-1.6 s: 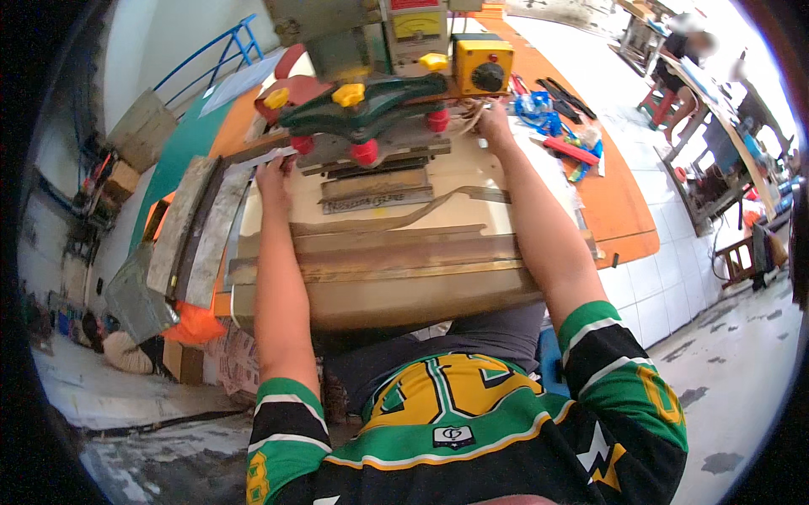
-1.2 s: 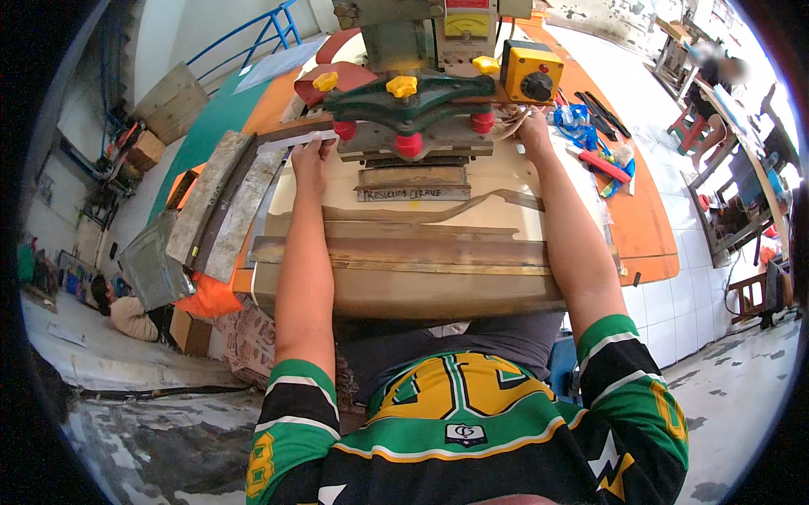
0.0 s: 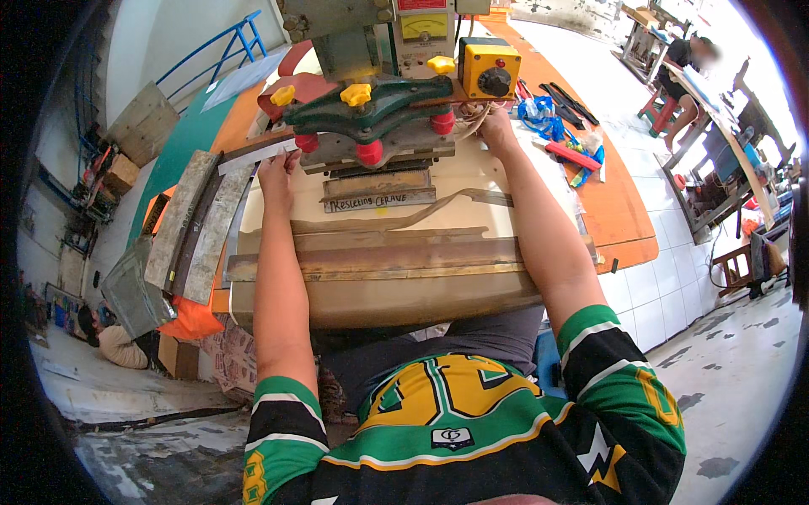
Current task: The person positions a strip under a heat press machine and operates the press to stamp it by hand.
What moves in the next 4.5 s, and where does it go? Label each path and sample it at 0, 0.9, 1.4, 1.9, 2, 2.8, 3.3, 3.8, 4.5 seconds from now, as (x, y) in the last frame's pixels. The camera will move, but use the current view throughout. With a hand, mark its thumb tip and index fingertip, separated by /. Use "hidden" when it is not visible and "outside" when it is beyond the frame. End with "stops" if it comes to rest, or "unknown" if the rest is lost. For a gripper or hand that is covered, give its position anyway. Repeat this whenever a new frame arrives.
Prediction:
long white strip: (272, 150) (275, 151) (275, 150) (275, 149) (272, 150) (275, 149) (275, 150) (294, 151) (296, 150)
right hand: (472, 107)/(468, 107) (473, 106)/(472, 111) (475, 106)/(471, 107) (476, 108)/(472, 107) (474, 108)/(471, 107) (468, 107)/(470, 112) (477, 108)/(475, 107) (502, 105)/(499, 102) (507, 103)/(507, 97)

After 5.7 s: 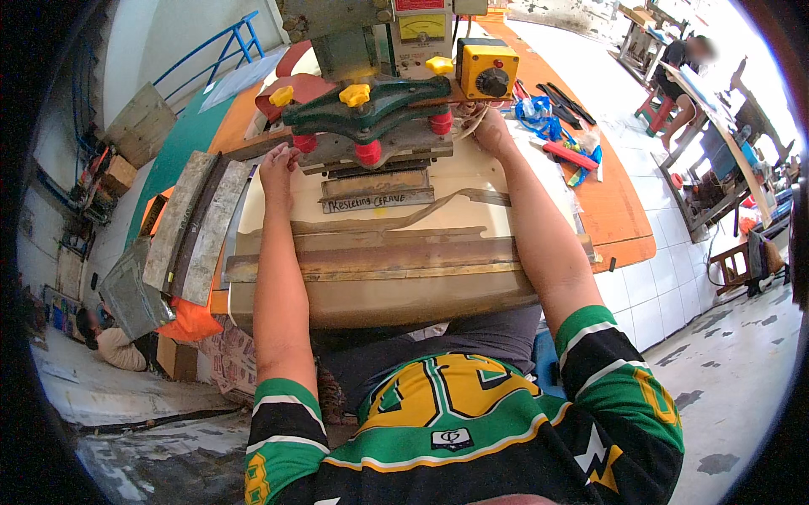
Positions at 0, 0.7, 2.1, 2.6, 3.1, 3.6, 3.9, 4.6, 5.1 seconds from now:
long white strip: (288, 146) (288, 150) (289, 147) (285, 152) (282, 151) (283, 150) (284, 148) (272, 157) (273, 156)
left hand: (284, 151)/(285, 146) (284, 151)/(285, 145) (286, 148)/(286, 143) (282, 152)/(282, 147) (282, 151)/(282, 145) (282, 152)/(281, 145) (281, 150)/(281, 144) (224, 160)/(220, 154) (221, 230)/(237, 231)

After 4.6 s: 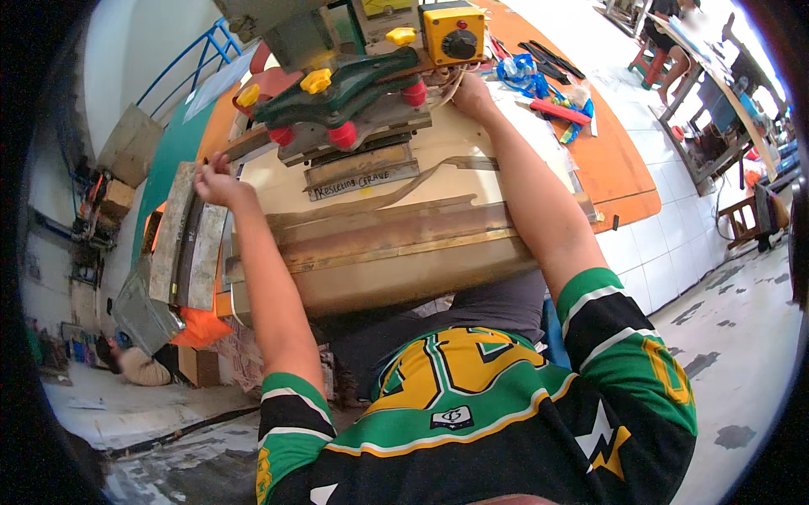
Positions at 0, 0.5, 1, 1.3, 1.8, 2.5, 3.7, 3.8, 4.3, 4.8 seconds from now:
left hand: (209, 164)/(204, 158) (202, 235)/(218, 233) (539, 398)/(554, 384) (531, 373)/(528, 387) (532, 382)/(517, 388) (533, 384)/(544, 379) (565, 500)/(609, 504) (560, 503)/(600, 501) (518, 494)/(583, 476) (453, 292)/(457, 271)

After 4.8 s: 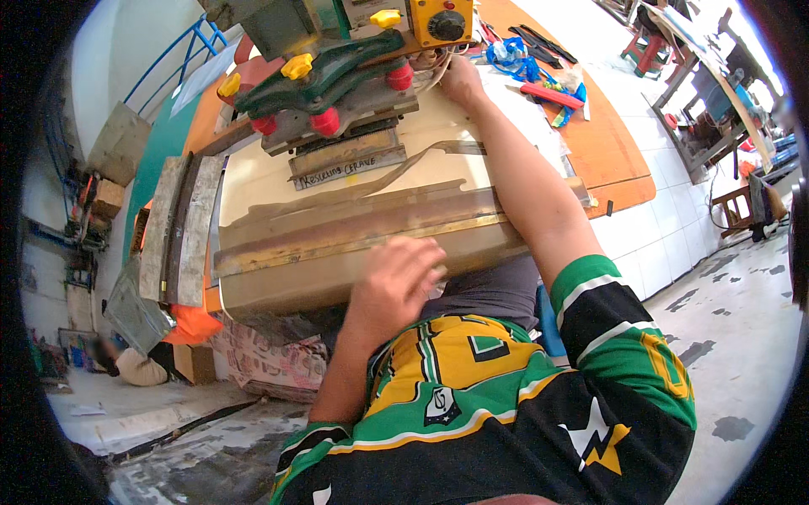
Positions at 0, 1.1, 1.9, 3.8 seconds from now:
left hand: (442, 281)/(445, 260) (422, 241)/(414, 206) (420, 239)/(416, 206) (418, 236)/(401, 205)
right hand: (434, 67)/(438, 63) (511, 24)/(503, 34) (607, 71)/(599, 87) (610, 73)/(599, 87)

